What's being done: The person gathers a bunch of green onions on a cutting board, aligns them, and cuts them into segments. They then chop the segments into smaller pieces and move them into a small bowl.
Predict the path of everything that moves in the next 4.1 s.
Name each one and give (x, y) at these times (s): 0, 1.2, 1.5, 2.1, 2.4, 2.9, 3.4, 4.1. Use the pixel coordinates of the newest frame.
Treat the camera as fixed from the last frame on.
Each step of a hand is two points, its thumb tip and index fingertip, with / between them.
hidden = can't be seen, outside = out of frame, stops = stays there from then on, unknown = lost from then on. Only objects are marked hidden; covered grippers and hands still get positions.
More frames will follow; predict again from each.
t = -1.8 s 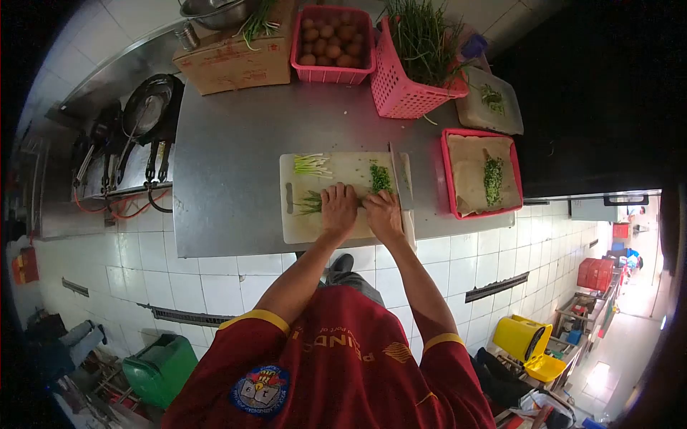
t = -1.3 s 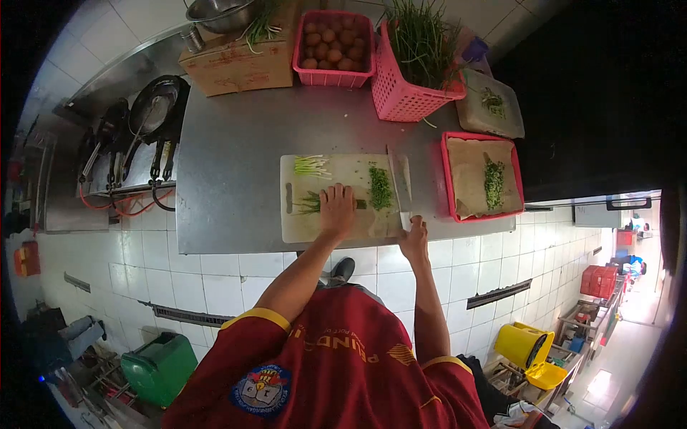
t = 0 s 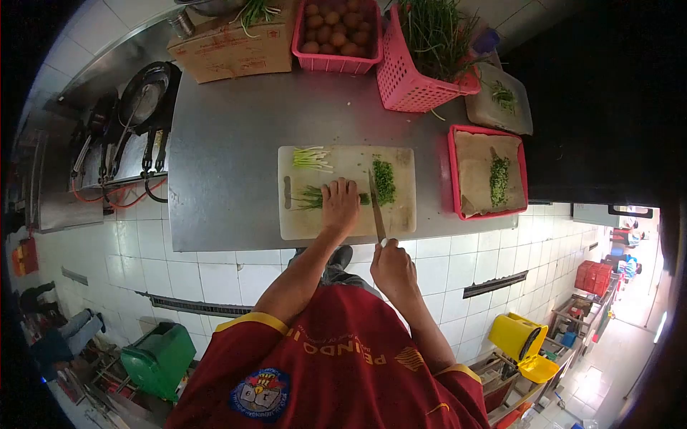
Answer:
kitchen knife with white handle: (378, 214) (383, 222) (379, 214) (376, 215) (370, 218) (373, 197) (366, 199) (366, 193)
right hand: (378, 245)/(389, 252) (380, 256)/(389, 245) (380, 244)/(391, 243) (378, 247)/(388, 252) (366, 252)/(377, 255) (374, 231)/(386, 232) (363, 242)/(374, 242) (362, 234)/(374, 232)

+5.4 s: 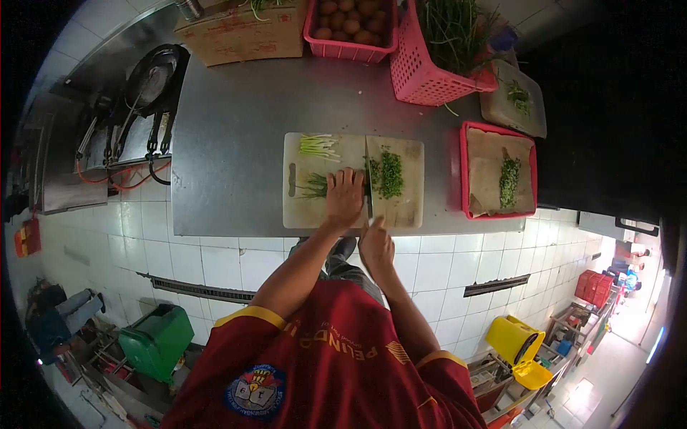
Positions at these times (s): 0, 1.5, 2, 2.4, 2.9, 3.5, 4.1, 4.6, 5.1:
kitchen knife with white handle: (369, 184) (370, 189) (365, 206) (364, 178) (364, 204) (363, 191) (360, 182) (394, 189) (367, 191)
left hand: (358, 186)/(357, 175) (356, 186)/(353, 178) (353, 185)/(354, 174) (357, 185)/(355, 173) (351, 186)/(353, 171) (354, 183)/(354, 170) (354, 185)/(354, 168) (357, 182)/(355, 172) (347, 176)/(342, 168)
right hand: (366, 223)/(377, 224) (369, 228)/(380, 230) (363, 247)/(374, 246) (361, 220)/(371, 218) (361, 243)/(372, 245) (362, 230)/(373, 233) (356, 220)/(368, 221) (386, 229)/(397, 229) (366, 232)/(376, 232)

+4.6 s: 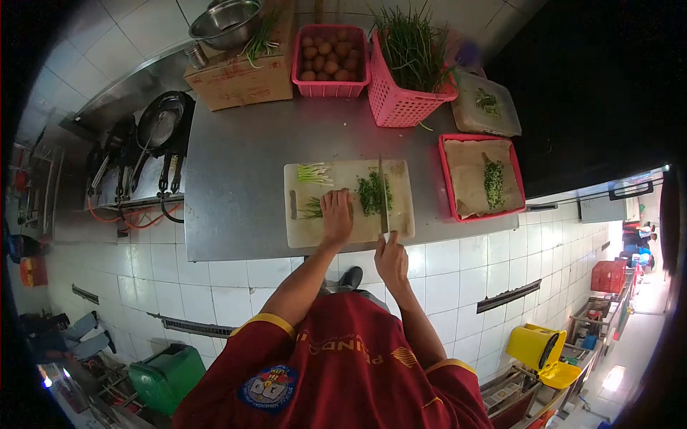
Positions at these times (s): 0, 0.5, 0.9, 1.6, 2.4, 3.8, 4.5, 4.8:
kitchen knife with white handle: (383, 202) (359, 205) (355, 216) (351, 202) (353, 223) (363, 199) (368, 203) (355, 205)
left hand: (349, 199)/(347, 191) (340, 196)/(336, 189) (340, 198)/(334, 188) (341, 199)/(334, 186) (337, 196)/(331, 187) (339, 194)/(333, 186) (341, 216)/(342, 199) (338, 216)/(340, 204)
right hand: (380, 238)/(391, 238) (362, 241)/(372, 241) (355, 248)/(366, 251) (353, 236)/(365, 238) (350, 255)/(362, 258) (359, 236)/(371, 235) (373, 240)/(383, 237) (361, 241)/(372, 238)

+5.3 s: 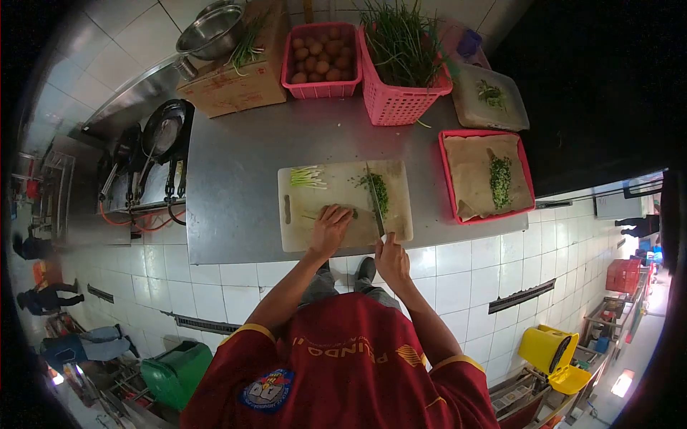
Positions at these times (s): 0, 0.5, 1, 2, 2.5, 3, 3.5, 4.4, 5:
kitchen knife with white handle: (376, 204) (362, 207) (358, 212) (357, 221) (351, 205) (351, 201) (355, 207) (347, 210) (349, 204)
left hand: (346, 222)/(350, 213) (335, 203)/(328, 195) (343, 197)/(326, 185) (338, 201)/(328, 185) stops
right hand: (379, 241)/(389, 238) (366, 246)/(378, 243) (362, 247)/(377, 243) (358, 258)/(371, 259) (354, 240)/(367, 241) (355, 240)/(365, 240) (355, 247)/(367, 248) (350, 245)/(364, 245) (355, 244)/(369, 236)

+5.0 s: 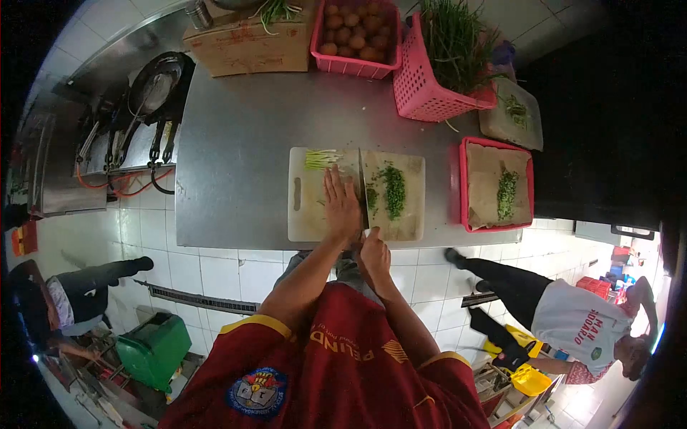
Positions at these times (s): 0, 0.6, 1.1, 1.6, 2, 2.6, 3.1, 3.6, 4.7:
kitchen knife with white handle: (363, 195) (373, 200) (367, 212) (362, 198) (362, 220) (360, 213) (358, 200) (356, 191) (363, 190)
right hand: (365, 238)/(378, 231) (371, 242)/(383, 239) (369, 252)/(381, 252) (363, 241)/(375, 238) (361, 263)/(376, 260) (359, 257)/(374, 254) (358, 243)/(376, 235) (355, 233)/(366, 230) (362, 228)/(375, 225)

